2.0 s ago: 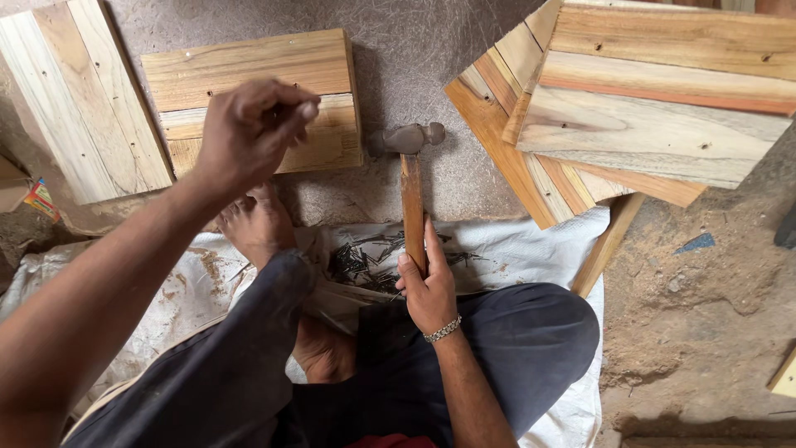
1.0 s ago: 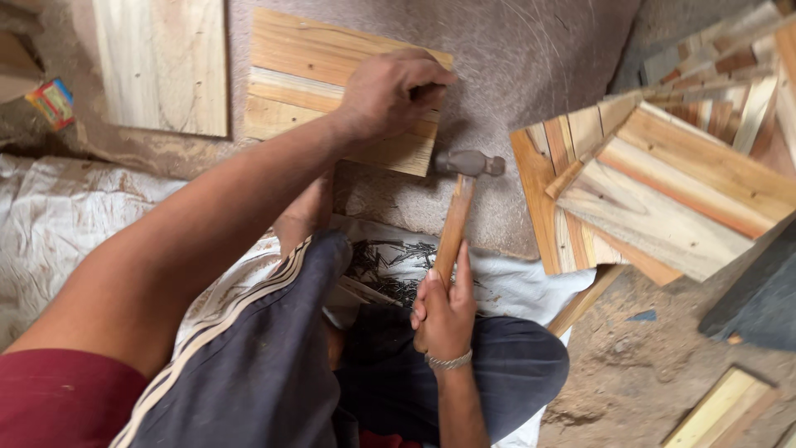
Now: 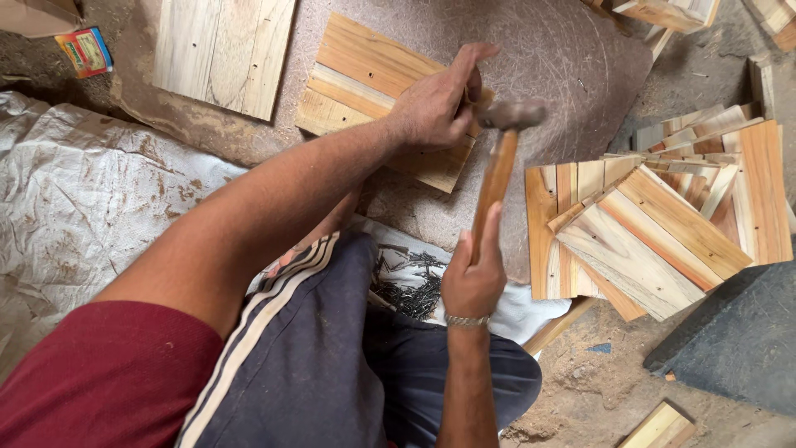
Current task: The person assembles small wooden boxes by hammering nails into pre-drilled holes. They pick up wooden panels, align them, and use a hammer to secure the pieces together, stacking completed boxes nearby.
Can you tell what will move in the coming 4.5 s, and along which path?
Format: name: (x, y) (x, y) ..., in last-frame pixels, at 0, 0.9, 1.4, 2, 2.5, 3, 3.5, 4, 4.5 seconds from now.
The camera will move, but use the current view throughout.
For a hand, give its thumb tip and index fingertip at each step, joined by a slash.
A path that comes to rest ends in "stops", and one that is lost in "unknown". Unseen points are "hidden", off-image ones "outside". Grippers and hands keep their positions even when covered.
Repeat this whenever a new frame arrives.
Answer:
ball-peen hammer with wooden handle: (496, 177) (474, 234) (484, 233) (491, 233) (524, 220) (524, 220) (503, 237) (549, 213) (660, 290)
left hand: (464, 109)/(494, 43) (470, 111)/(479, 73) (364, 215)/(354, 161) (422, 260)/(430, 258) (453, 148)/(459, 141) (459, 134)/(472, 128) (464, 136)/(472, 135) (466, 148)/(493, 103) (464, 135)/(489, 74)
right hand: (475, 229)/(510, 203) (456, 277)/(494, 259) (452, 261)/(479, 243) (461, 259)/(490, 247) (468, 141)/(473, 135) (460, 260)/(492, 253) (459, 273)/(459, 252) (481, 278)/(528, 256) (550, 312)/(611, 297)

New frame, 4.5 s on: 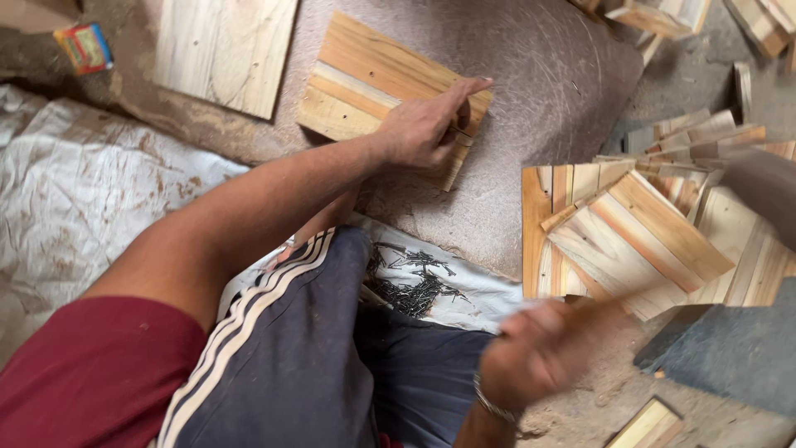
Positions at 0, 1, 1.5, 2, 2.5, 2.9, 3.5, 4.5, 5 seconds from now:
ball-peen hammer with wooden handle: (647, 292) (545, 226) (469, 251) (469, 246) (487, 213) (487, 213) (462, 251) (485, 198) (577, 282)
left hand: (459, 140)/(485, 81) (460, 125)/(473, 88) (377, 163)/(355, 134) (372, 160)/(343, 147) (370, 171)/(347, 146) (415, 182)/(415, 176) (454, 129)/(458, 133) (456, 145)/(484, 76) (454, 126)/(480, 65)
right hand: (540, 314)/(598, 300) (473, 270)/(516, 269) (446, 281)/(478, 262) (442, 272)/(474, 257) (433, 194)/(459, 171) (451, 184)/(467, 170) (443, 282)/(439, 266) (458, 243)/(499, 210) (510, 277)/(561, 274)

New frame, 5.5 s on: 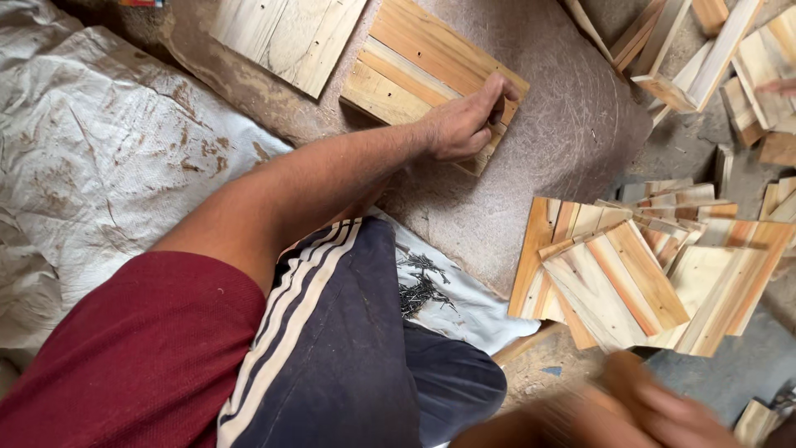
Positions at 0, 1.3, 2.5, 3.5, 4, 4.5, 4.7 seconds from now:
ball-peen hammer with wooden handle: hidden (447, 268) (447, 288) (527, 229) (460, 241) (446, 275) (451, 264)
wooden box with orange striped base: (433, 85) (453, 114) (452, 130) (527, 140) (529, 143) (473, 79) (471, 43)
left hand: (494, 123)/(511, 94) (456, 137)/(468, 108) (458, 136)/(471, 106) (462, 137)/(467, 102) (459, 141)/(463, 103) (411, 70)/(419, 85) (364, 73)/(399, 90)

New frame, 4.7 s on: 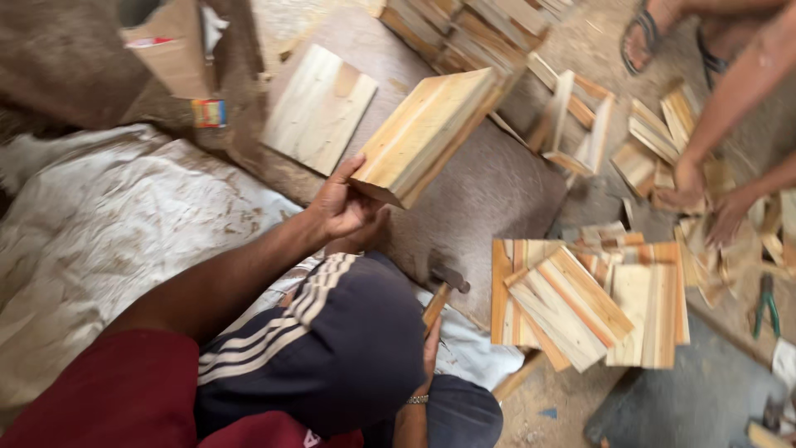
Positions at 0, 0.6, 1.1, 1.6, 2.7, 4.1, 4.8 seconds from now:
ball-peen hammer with wooden handle: (435, 307) (433, 307) (430, 306) (427, 306) (415, 304) (413, 303) (406, 305)
wooden box with orange striped base: (427, 137) outside outside outside outside hidden hidden
left hand: (359, 159)/(382, 171) (411, 24)/(411, 32) unknown

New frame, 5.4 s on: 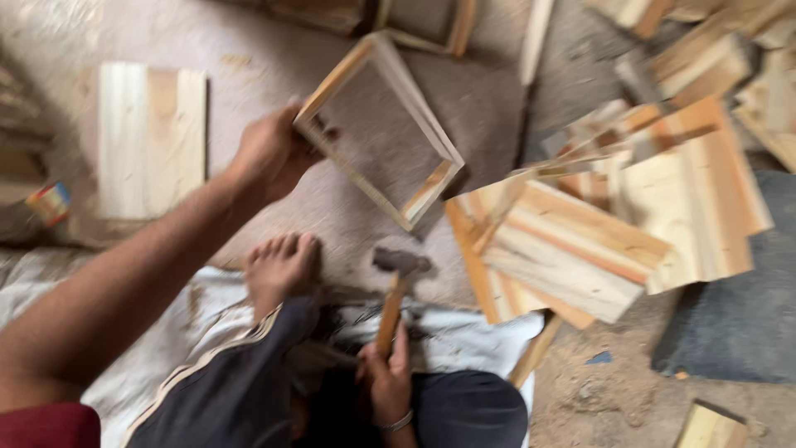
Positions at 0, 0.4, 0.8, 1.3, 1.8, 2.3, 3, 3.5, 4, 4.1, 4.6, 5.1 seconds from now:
ball-peen hammer with wooden handle: (392, 306) (396, 322) (403, 314) (403, 318) (424, 320) (422, 316) (415, 309) stops
pale wooden panel with brown patch: (152, 141) (152, 141) (160, 129) (167, 124) (222, 147) (335, 158) (351, 169) (328, 182) (341, 183) (341, 183) (327, 186) (295, 182)
open rectangular wooden frame: (379, 131) (339, 178) (346, 174) (346, 174) (346, 174) (346, 174) (346, 174) hidden hidden hidden hidden hidden
left hand: (294, 98)/(317, 114) (257, 188)/(266, 195) (215, 161)/(133, 133) (187, 151)/(170, 128) (149, 154)/(269, 133) (326, 226)/(346, 133) (309, 125)/(301, 109) (290, 156)/(294, 151) (323, 254)/(329, 236) (323, 255)/(329, 237) (273, 150)/(267, 148) (211, 170)/(212, 162)
right hand: (370, 346)/(397, 315) (379, 343)/(406, 313) (384, 338)/(409, 306) (383, 337)/(409, 306) (403, 337)/(430, 308) (402, 334)/(428, 309) (383, 251)/(419, 214) (379, 250)/(411, 212) (382, 248)/(407, 209) (383, 248)/(406, 210) (377, 249)/(410, 216) (331, 243)/(379, 216)

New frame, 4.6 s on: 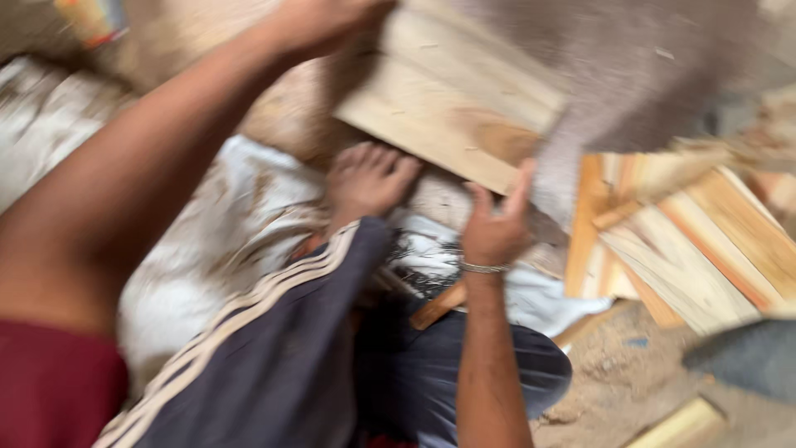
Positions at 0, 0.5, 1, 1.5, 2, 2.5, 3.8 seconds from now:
pale wooden panel with brown patch: (450, 93) (412, 76) (403, 75) (422, 81) stops
left hand: (390, 18)/(376, 12) (309, 26)/(304, 12) (307, 58)/(305, 70) (358, 97)/(347, 52) (394, 261)/(390, 256) (412, 176)/(410, 157) (499, 40)/(497, 34)
right hand: (472, 184)/(532, 159) (433, 167)/(491, 147) (434, 161)/(477, 145) (459, 192)/(498, 175) (480, 258)/(497, 243) (520, 56)/(527, 40) (532, 59)/(541, 37)

